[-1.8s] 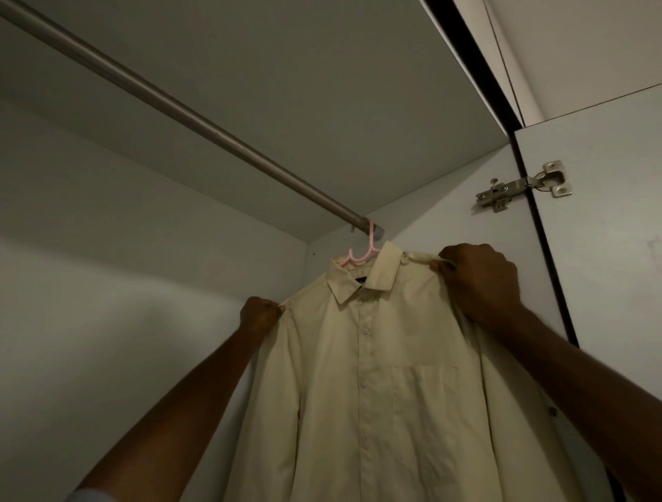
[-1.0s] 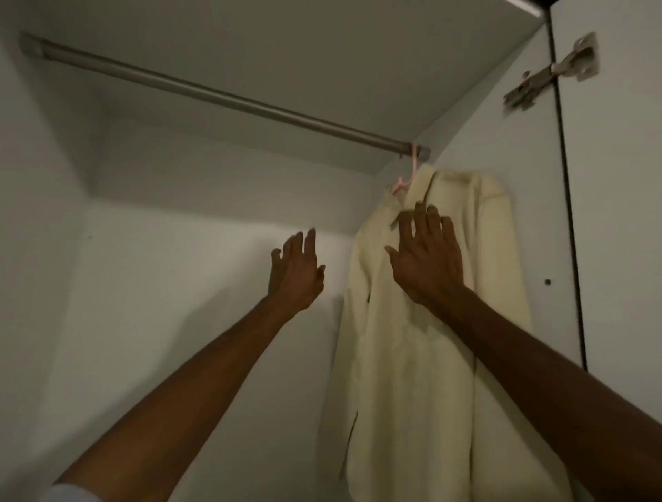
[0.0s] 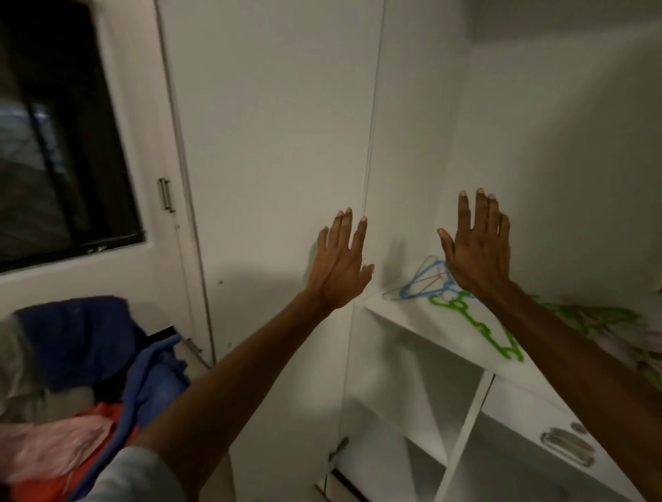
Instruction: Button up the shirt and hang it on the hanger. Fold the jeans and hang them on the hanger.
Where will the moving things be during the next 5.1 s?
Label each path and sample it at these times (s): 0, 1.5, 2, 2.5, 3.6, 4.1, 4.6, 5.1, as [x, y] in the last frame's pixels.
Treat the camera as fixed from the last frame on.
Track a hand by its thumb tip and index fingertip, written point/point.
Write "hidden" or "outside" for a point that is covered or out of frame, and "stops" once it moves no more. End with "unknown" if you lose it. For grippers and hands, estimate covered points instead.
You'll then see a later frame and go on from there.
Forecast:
blue jeans: [150, 393] [150, 393] [150, 393] [149, 396] [163, 397] [114, 380] [47, 388] outside
left hand: [367, 269]/[352, 227] [30, 472]/outside [72, 413]/[57, 403] [119, 362]/[111, 362] [124, 330]/[118, 339] [33, 330]/[25, 350] outside outside
right hand: [438, 233]/[461, 202] [77, 433]/[104, 393] [108, 387]/[136, 379] [145, 361]/[163, 355] [197, 371]/[196, 371] [164, 338]/[158, 336] [108, 311]/[104, 310] [38, 318]/[31, 318]

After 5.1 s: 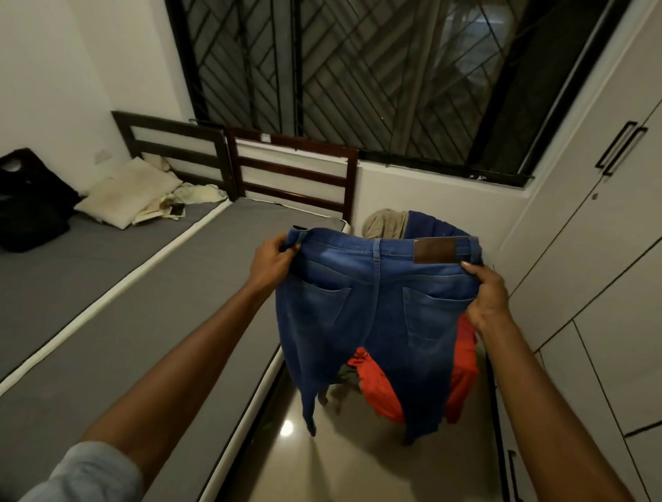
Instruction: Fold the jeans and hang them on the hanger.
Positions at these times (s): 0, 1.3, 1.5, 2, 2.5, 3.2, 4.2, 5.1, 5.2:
blue jeans: [372, 316] [215, 290] [206, 269] [215, 219] [172, 239] [140, 268] [157, 314] [153, 318] [151, 318]
left hand: [298, 242]/[302, 243] [189, 192]/[190, 190] [163, 176]/[166, 172] [90, 173]/[104, 165] [13, 194]/[30, 180] [27, 238]/[25, 236] [180, 411]/[174, 420] [152, 446]/[157, 437] [150, 444]/[151, 443]
right hand: [461, 263]/[454, 257] [278, 274]/[294, 243] [266, 259]/[280, 247] [260, 150]/[264, 141] [219, 147]/[219, 138] [147, 200]/[156, 200] [243, 363]/[249, 353] [234, 376]/[235, 367] [221, 387]/[224, 379]

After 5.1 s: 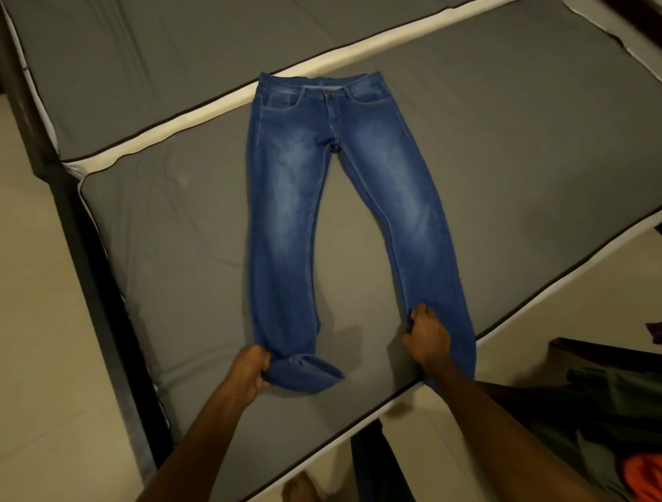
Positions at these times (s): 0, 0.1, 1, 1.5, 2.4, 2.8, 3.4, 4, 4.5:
blue jeans: [336, 155] [333, 155] [333, 161] [350, 165] [342, 158] [312, 160] [277, 219] stops
left hand: [265, 363]/[276, 358] [264, 362]/[266, 361] [290, 404]/[284, 383] [444, 392]/[430, 395] [384, 362]/[380, 371] [322, 366]/[315, 379] [237, 420]/[235, 420] [235, 424]/[238, 423] [229, 410]/[233, 426]
right hand: [405, 333]/[413, 321] [381, 338]/[390, 328] [432, 365]/[455, 353] [457, 379]/[458, 369] [398, 252]/[422, 256] [367, 215]/[369, 218] [282, 281]/[297, 278] [285, 344]/[296, 345] [283, 381]/[291, 374]

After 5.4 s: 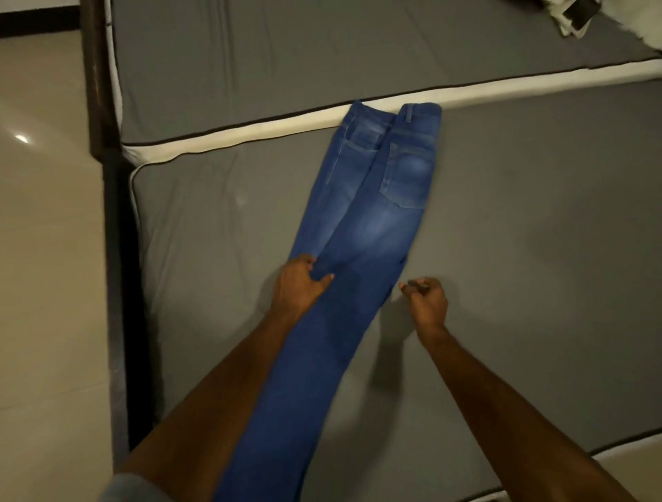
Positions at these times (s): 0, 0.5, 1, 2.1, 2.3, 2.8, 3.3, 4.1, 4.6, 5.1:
blue jeans: [346, 274] [365, 246] [354, 233] [339, 252] [338, 253] [332, 270] [333, 269] [334, 266] [326, 274] [361, 185]
left hand: [336, 273]/[318, 262] [396, 167]/[376, 181] [363, 148]/[361, 129] [328, 248]/[319, 241] [302, 263]/[280, 267] [296, 318]/[281, 314] [265, 375]/[255, 373] [242, 461]/[224, 458] [250, 411]/[246, 364] [327, 114]/[312, 106]
right hand: [402, 282]/[415, 281] [411, 184]/[420, 179] [380, 178]/[407, 152] [372, 202]/[404, 177] [381, 242]/[409, 240] [336, 331]/[351, 334] [305, 402]/[316, 403] [296, 460]/[306, 465] [319, 421]/[331, 404] [440, 171]/[436, 162]

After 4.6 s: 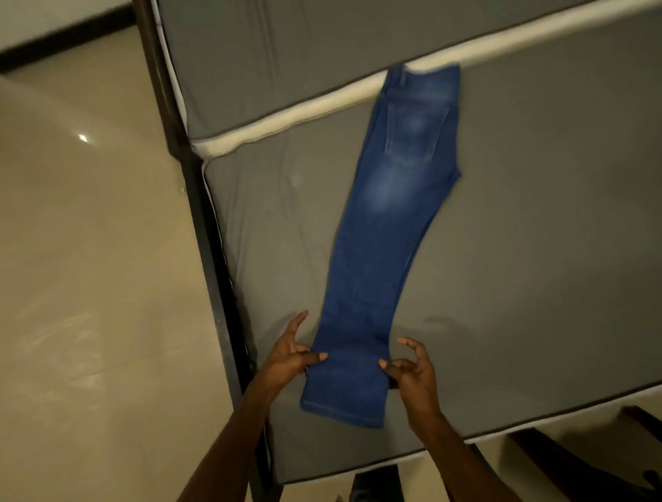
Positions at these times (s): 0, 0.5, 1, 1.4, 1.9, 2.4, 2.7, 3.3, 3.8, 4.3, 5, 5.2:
blue jeans: [378, 238] [407, 153] [410, 155] [408, 216] [407, 239] [423, 243] [481, 296] hidden hidden hidden hidden hidden
left hand: [329, 349]/[320, 315] [372, 89]/[356, 81] [371, 197]/[353, 199] [383, 272]/[374, 270] [383, 306]/[374, 297] [402, 270]/[375, 241] [428, 256]/[430, 253] unknown
right hand: [384, 357]/[392, 344] [484, 130]/[481, 121] [413, 197]/[427, 199] [426, 265]/[436, 276] [417, 300]/[421, 294] [436, 271]/[455, 243] [529, 270]/[511, 256] outside unknown

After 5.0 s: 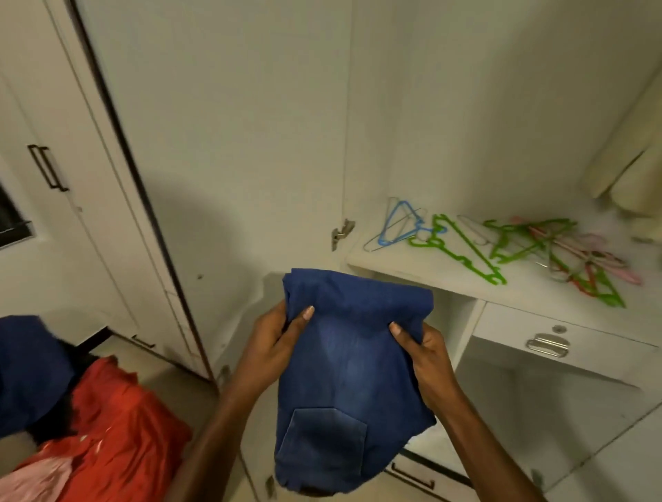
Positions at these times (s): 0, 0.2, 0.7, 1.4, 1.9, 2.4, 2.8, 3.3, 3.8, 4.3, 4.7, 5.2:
blue jeans: [350, 373] [391, 320] [437, 254] [438, 274] [434, 268] [435, 266] [435, 267] [434, 270] [437, 276] [435, 275] [435, 280] [443, 242]
green plastic hanger: [457, 248] [457, 248] [464, 240] [470, 233] [470, 231] [491, 207] [435, 203] [428, 227] [428, 238] [434, 248] [435, 247] [446, 245]
left hand: [313, 303]/[318, 308] [362, 261]/[366, 254] [414, 194]/[415, 198] [416, 216]/[416, 218] [408, 213]/[408, 214] [409, 214]/[409, 213] [410, 213]/[410, 212] [414, 216]/[412, 218] [418, 228]/[407, 233] [388, 238]/[393, 234] [440, 237]/[419, 227] [456, 193]/[438, 190]
right hand: [398, 321]/[391, 324] [438, 286]/[431, 287] [477, 216]/[471, 215] [475, 272]/[472, 255] [476, 261]/[480, 256] [499, 222]/[499, 213] [473, 232]/[466, 221] [472, 243]/[464, 227] [465, 258]/[459, 248] [453, 249]/[459, 255] [449, 259]/[461, 256] [465, 244]/[469, 248]

